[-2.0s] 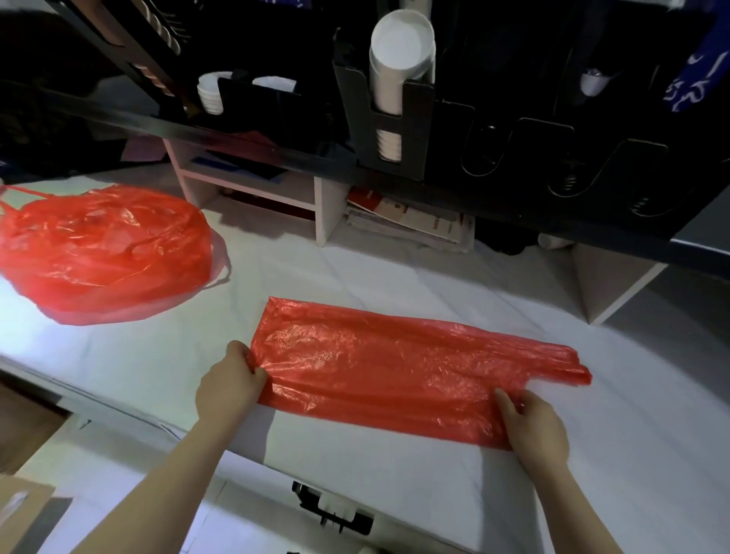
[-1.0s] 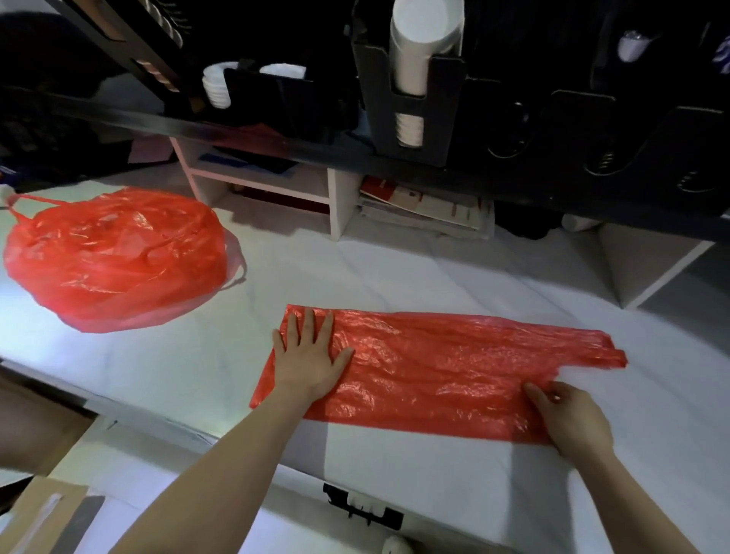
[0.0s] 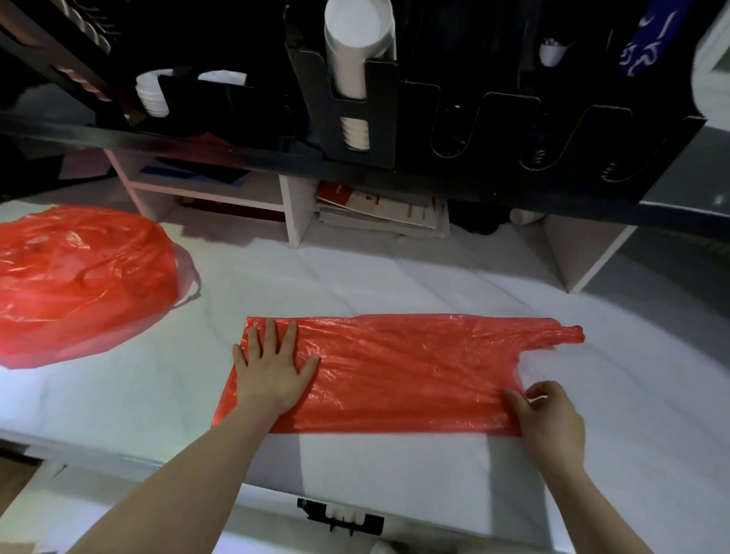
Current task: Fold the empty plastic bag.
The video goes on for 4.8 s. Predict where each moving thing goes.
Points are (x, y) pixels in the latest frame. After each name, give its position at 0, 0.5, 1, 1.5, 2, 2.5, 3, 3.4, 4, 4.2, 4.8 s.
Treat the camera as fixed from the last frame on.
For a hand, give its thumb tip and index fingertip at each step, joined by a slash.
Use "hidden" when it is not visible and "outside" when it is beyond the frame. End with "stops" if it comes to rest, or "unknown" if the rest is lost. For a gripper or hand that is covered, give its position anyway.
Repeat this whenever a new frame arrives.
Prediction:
red plastic bag: (388, 374) (389, 370) (386, 372) (383, 373) (374, 373) (380, 371) (383, 371) (375, 369) (368, 377) (350, 363) (422, 378)
left hand: (314, 350)/(289, 318) (314, 350)/(288, 318) (313, 350)/(288, 317) (314, 350)/(288, 317) (315, 351)/(287, 317) (314, 351)/(287, 319) (315, 350)/(287, 317) (311, 347)/(279, 315) (274, 359)/(278, 340) (253, 360)/(257, 347) (342, 424)/(355, 398)
right hand: (508, 384)/(525, 397) (508, 347)/(509, 355) (515, 356)/(529, 352) (463, 323)/(467, 319) (451, 325)/(436, 294) (450, 334)/(458, 307) (518, 325)/(512, 312) (385, 389)/(400, 358) (375, 434)/(402, 415) (362, 432)/(391, 402) (439, 463)/(464, 431)

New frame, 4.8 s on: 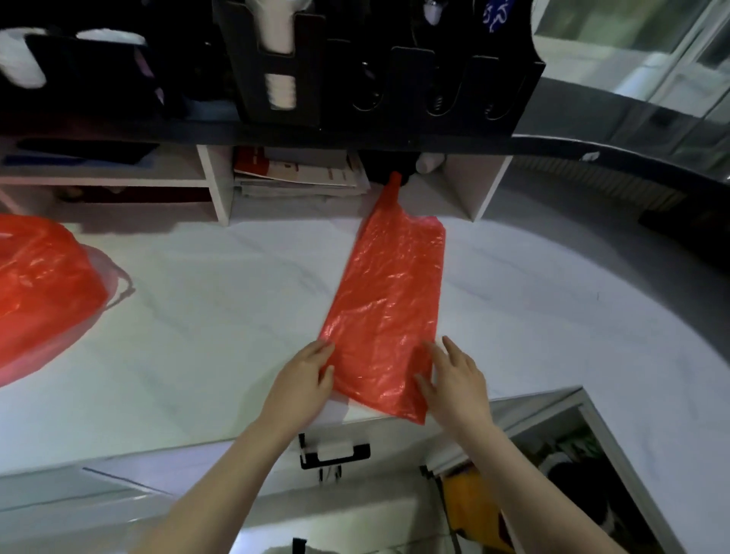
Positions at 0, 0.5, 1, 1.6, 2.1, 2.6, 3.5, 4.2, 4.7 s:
red plastic bag: (388, 306) (447, 317) (445, 314) (447, 312) (444, 307) (439, 305) stops
left hand: (331, 363)/(335, 340) (391, 418)/(417, 376) (414, 423)/(412, 374) (394, 392)/(402, 395) (410, 377)/(398, 399) (409, 348)/(403, 380) (402, 356)/(394, 372) (462, 382)/(436, 342) (474, 398)/(427, 341)
right hand: (416, 368)/(428, 340) (501, 416)/(494, 358) (485, 401)/(477, 358) (506, 391)/(503, 377) (498, 368)/(505, 373) (500, 354)/(506, 371) (499, 344)/(499, 363) (492, 351)/(497, 337) (461, 408)/(454, 345)

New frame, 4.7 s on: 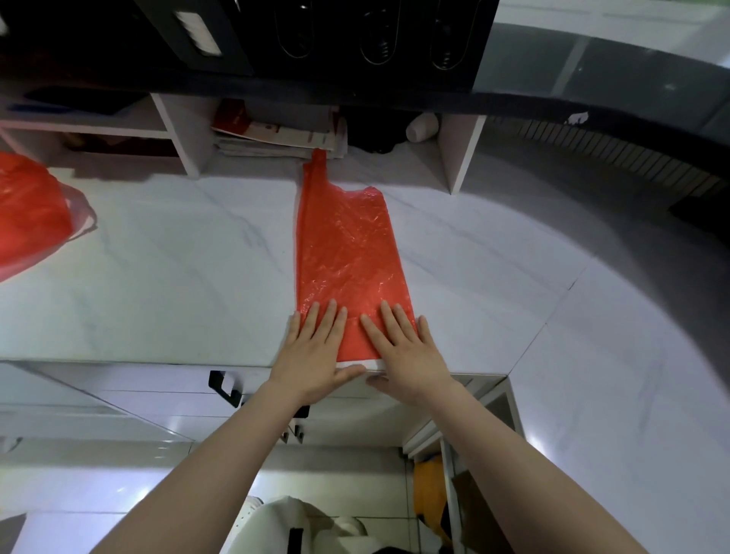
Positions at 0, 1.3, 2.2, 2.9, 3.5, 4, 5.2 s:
red plastic bag: (349, 268) (356, 265) (357, 268) (355, 271) (365, 290) (368, 295) (374, 301)
left hand: (366, 364)/(340, 303) (307, 316)/(308, 322) (312, 328)/(320, 293) (367, 362)/(362, 313) (319, 340)/(316, 330) (315, 328)/(309, 326) (333, 364)/(338, 331)
right hand: (361, 374)/(367, 311) (419, 326)/(414, 326) (410, 322)/(421, 322) (365, 356)/(382, 308) (407, 360)/(413, 336) (416, 338)/(425, 321) (421, 354)/(420, 342)

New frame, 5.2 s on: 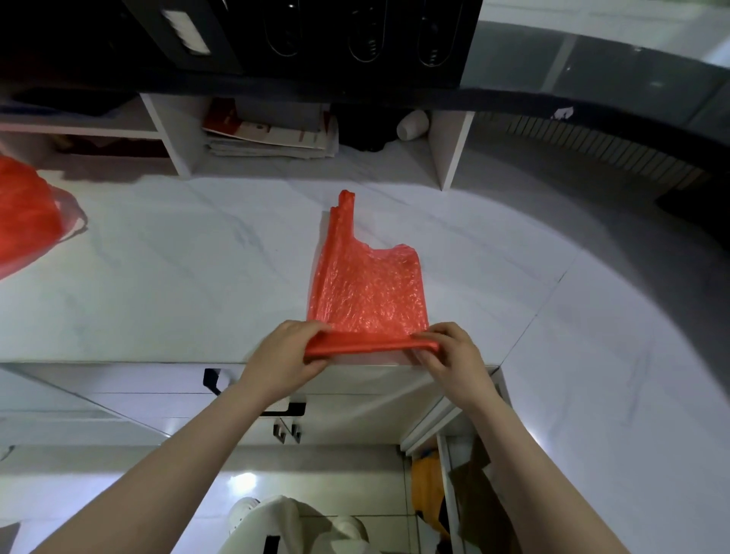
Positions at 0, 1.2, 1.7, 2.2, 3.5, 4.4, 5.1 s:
red plastic bag: (367, 295) (352, 302) (353, 308) (357, 318) (352, 329) (354, 347) (367, 332)
left hand: (328, 358)/(332, 325) (330, 368)/(330, 324) (309, 336)/(304, 311) (310, 329)/(313, 302) (305, 331)/(294, 346) (309, 364)/(306, 338) (349, 356)/(351, 313)
right hand: (415, 347)/(413, 335) (388, 350)/(417, 303) (399, 341)/(402, 338) (400, 326)/(423, 304) (401, 325)/(419, 335) (403, 356)/(403, 342) (406, 330)/(422, 308)

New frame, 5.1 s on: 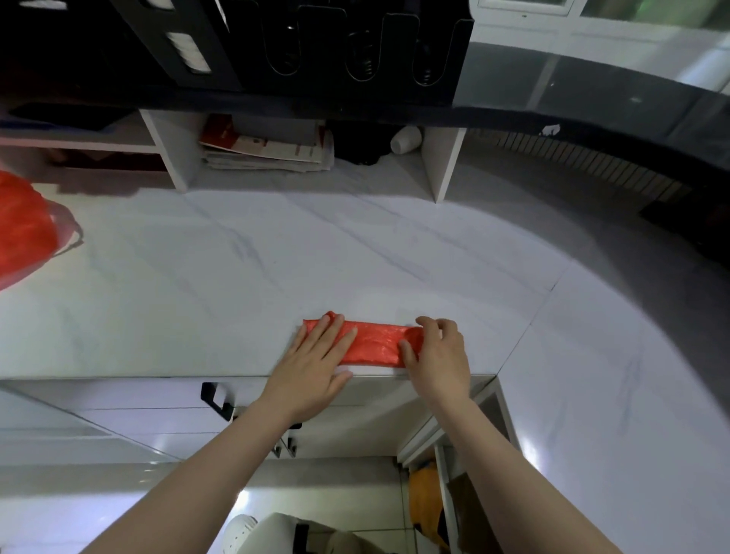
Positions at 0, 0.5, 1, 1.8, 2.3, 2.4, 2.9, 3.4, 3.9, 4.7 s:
red plastic bag: (367, 343) (369, 333) (347, 289) (359, 287) stops
red plastic bag: (24, 226) (24, 226) (24, 226) outside outside outside outside outside outside outside
left hand: (349, 367)/(350, 324) (359, 355)/(357, 307) (181, 311)/(173, 276) outside outside outside outside outside outside outside
right hand: (405, 340)/(420, 318) (369, 360)/(381, 319) (335, 295)/(338, 275) (62, 277)/(70, 261) (20, 300)/(12, 271) (34, 286)/(34, 274) (4, 216)/outside outside (150, 264)/(152, 238) (223, 271)/(225, 273)

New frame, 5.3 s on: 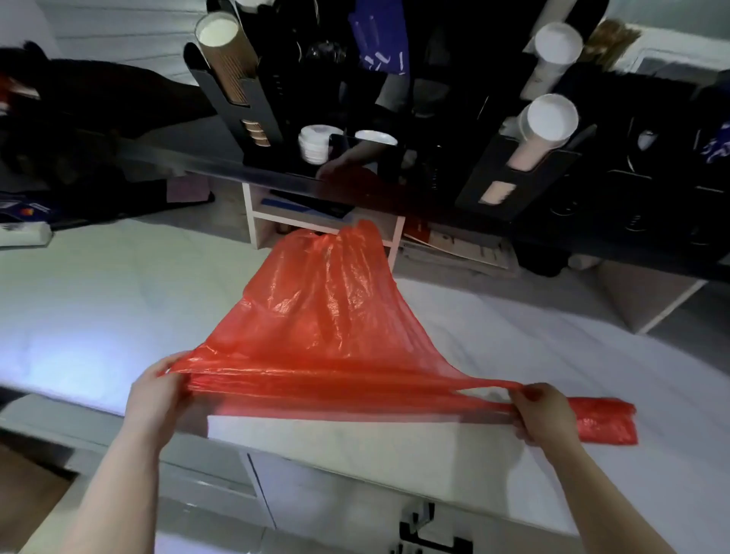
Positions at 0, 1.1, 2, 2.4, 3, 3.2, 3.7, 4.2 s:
red plastic bag: (328, 331) (323, 361) (315, 367) (306, 361) (322, 364) (323, 368) (344, 365) (353, 370)
left hand: (188, 380)/(198, 353) (177, 408)/(189, 397) (269, 361)/(275, 331) (255, 317)/(257, 307) (298, 315)/(296, 303) (282, 317)/(279, 312) (261, 281)/(260, 278) (266, 259)/(261, 257)
right hand: (514, 390)/(519, 399) (332, 396)/(350, 358) (335, 325)/(348, 304) (366, 294)/(363, 287) (382, 295)/(380, 294) (423, 307)/(417, 302) (486, 292)/(484, 294) (499, 316)/(501, 311)

